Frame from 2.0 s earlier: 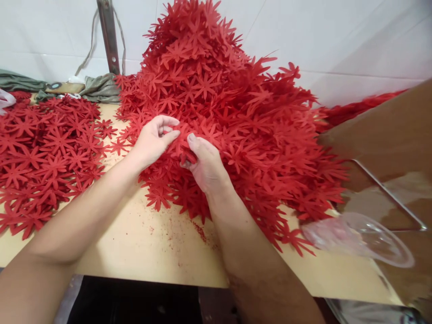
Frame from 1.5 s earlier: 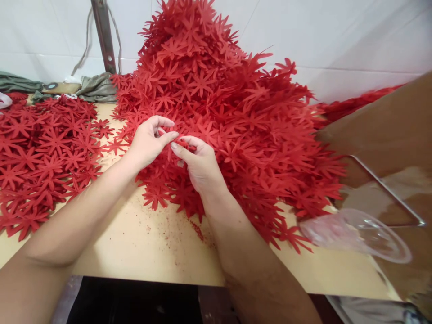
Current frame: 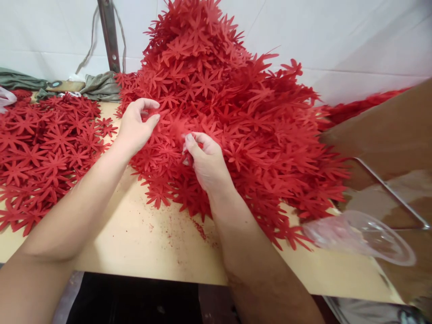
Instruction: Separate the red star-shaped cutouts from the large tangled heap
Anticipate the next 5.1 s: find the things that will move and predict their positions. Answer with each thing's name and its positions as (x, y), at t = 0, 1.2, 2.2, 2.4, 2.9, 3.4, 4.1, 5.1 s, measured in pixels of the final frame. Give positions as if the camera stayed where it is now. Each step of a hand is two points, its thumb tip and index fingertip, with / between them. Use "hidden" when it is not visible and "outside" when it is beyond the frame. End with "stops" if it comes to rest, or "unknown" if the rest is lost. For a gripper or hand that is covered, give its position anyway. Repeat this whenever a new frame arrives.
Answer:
small stack of red star-shaped cutouts: (181, 138) (193, 139) (187, 142) (190, 143) (191, 142) (184, 145) (187, 140) (189, 142)
red star-shaped cutout: hidden hidden hidden hidden (186, 137) (159, 114) hidden hidden
left hand: (161, 119)/(159, 111) (191, 140)/(188, 137) (173, 125)/(175, 123) (190, 138)/(188, 140) (186, 142)/(189, 138) (161, 113)/(159, 115) (184, 136)/(185, 135) (186, 139)/(179, 141)
right hand: (182, 133)/(184, 139) (187, 130)/(193, 153) (180, 135)/(189, 158) (176, 140)/(183, 150) (183, 130)/(187, 152) (176, 138)/(181, 149) (178, 135)/(185, 150) (173, 143)/(184, 151)

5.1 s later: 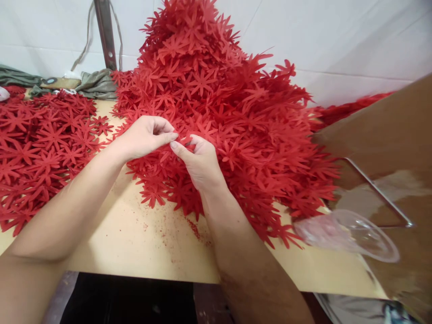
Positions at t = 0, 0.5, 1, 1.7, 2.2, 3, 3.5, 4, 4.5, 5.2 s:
small stack of red star-shaped cutouts: (183, 141) (179, 141) (186, 141) (184, 137) (180, 142) (176, 139) (183, 136) (183, 138) (181, 141) (184, 132)
red star-shaped cutout: (178, 138) (135, 102) hidden hidden hidden hidden hidden hidden hidden hidden
red star-shaped cutout: hidden hidden hidden hidden hidden hidden hidden (179, 136) (148, 113) hidden
left hand: (180, 138)/(173, 140) (146, 97)/(141, 106) (179, 131)/(177, 131) (177, 139)/(183, 133) (174, 138)/(176, 142) (159, 119)/(162, 114) (184, 125)/(179, 129) (177, 137)/(174, 137) (148, 105)/(144, 109) (170, 136)/(174, 113)
right hand: (167, 142)/(179, 150) (166, 141)/(176, 143) (172, 136)/(183, 151) (176, 131)/(188, 153) (175, 137)/(174, 148) (170, 142)/(174, 142) (181, 130)/(186, 151) (177, 134)/(178, 144) (180, 136)/(190, 147) (188, 129)/(190, 138)

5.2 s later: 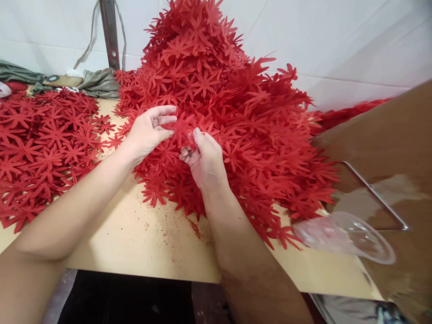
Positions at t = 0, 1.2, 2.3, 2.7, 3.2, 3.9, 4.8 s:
small stack of red star-shaped cutouts: (187, 131) (195, 136) (192, 144) (192, 139) (190, 143) (196, 138) (197, 139)
left hand: (173, 135)/(178, 112) (186, 135)/(182, 139) (183, 142)/(180, 143) (179, 131)/(177, 136) (184, 141)/(180, 145) (183, 136)/(181, 138) (190, 138)/(186, 141)
right hand: (192, 129)/(193, 138) (181, 134)/(186, 145) (178, 138)/(184, 149) (180, 137)/(186, 145) (170, 144)/(180, 149) (188, 130)/(189, 138) (181, 135)/(186, 140)

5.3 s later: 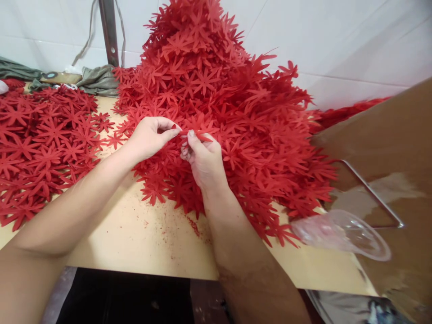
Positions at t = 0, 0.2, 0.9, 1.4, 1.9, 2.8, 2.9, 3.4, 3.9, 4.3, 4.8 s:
small stack of red star-shaped cutouts: (194, 136) (199, 131) (193, 134) (190, 136) (191, 139) (253, 163) (253, 164) (239, 185) (201, 162) (160, 149) (142, 153)
left hand: (181, 131)/(179, 136) (177, 126)/(172, 129) (182, 131)/(171, 135) (183, 124)/(167, 131) (151, 111)/(143, 123) (106, 121)/(102, 121) (107, 122)/(103, 123) (96, 107)/(101, 111) (191, 146)/(206, 143) (153, 101)/(182, 109) (126, 120)/(159, 129)
right hand: (185, 128)/(188, 139) (189, 124)/(191, 137) (193, 125)/(199, 123) (189, 126)/(187, 140) (193, 131)/(197, 140) (259, 165)/(257, 155) (260, 167)/(259, 161) (250, 183)/(245, 178) (200, 124)/(190, 135) (161, 138)/(154, 140) (151, 132)/(142, 114)

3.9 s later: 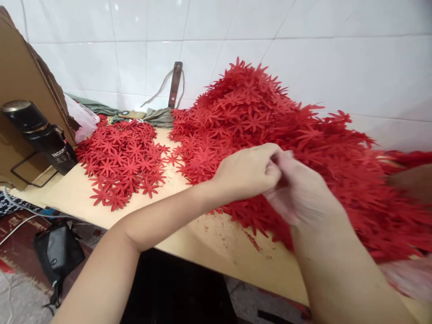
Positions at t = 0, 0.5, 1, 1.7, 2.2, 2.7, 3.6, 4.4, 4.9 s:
small stack of red star-shaped cutouts: (278, 176) (240, 163) (219, 165) (224, 183) (229, 193) (234, 196) (262, 193) (251, 189) (261, 192)
left hand: (267, 164)/(279, 164) (236, 131)/(257, 138) (210, 142)/(241, 149) (218, 165)/(232, 168) (224, 172)/(237, 180) (223, 179)/(239, 183) (247, 187)/(255, 192) (249, 194)/(243, 194) (248, 185)/(247, 188)
right hand: (287, 148)/(267, 156) (252, 154)/(242, 156) (230, 151)/(221, 139) (267, 168)/(253, 161) unknown

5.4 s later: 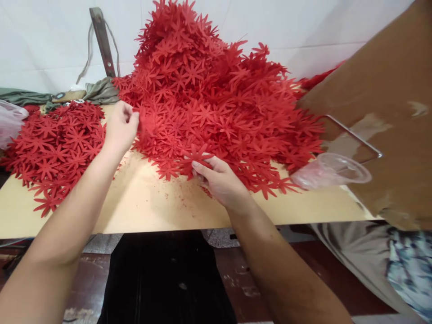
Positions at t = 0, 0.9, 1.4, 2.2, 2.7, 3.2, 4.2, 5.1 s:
small stack of red star-shaped cutouts: (197, 159) (170, 143) (174, 142) (176, 143) (180, 149) (181, 149) (180, 144) (183, 145)
right hand: (187, 163)/(190, 164) (159, 148)/(166, 150) (166, 142)/(179, 158) (179, 143)/(182, 150) (182, 141)/(181, 154) (181, 143)/(176, 154) (179, 147)/(180, 151) (180, 144)/(190, 160)

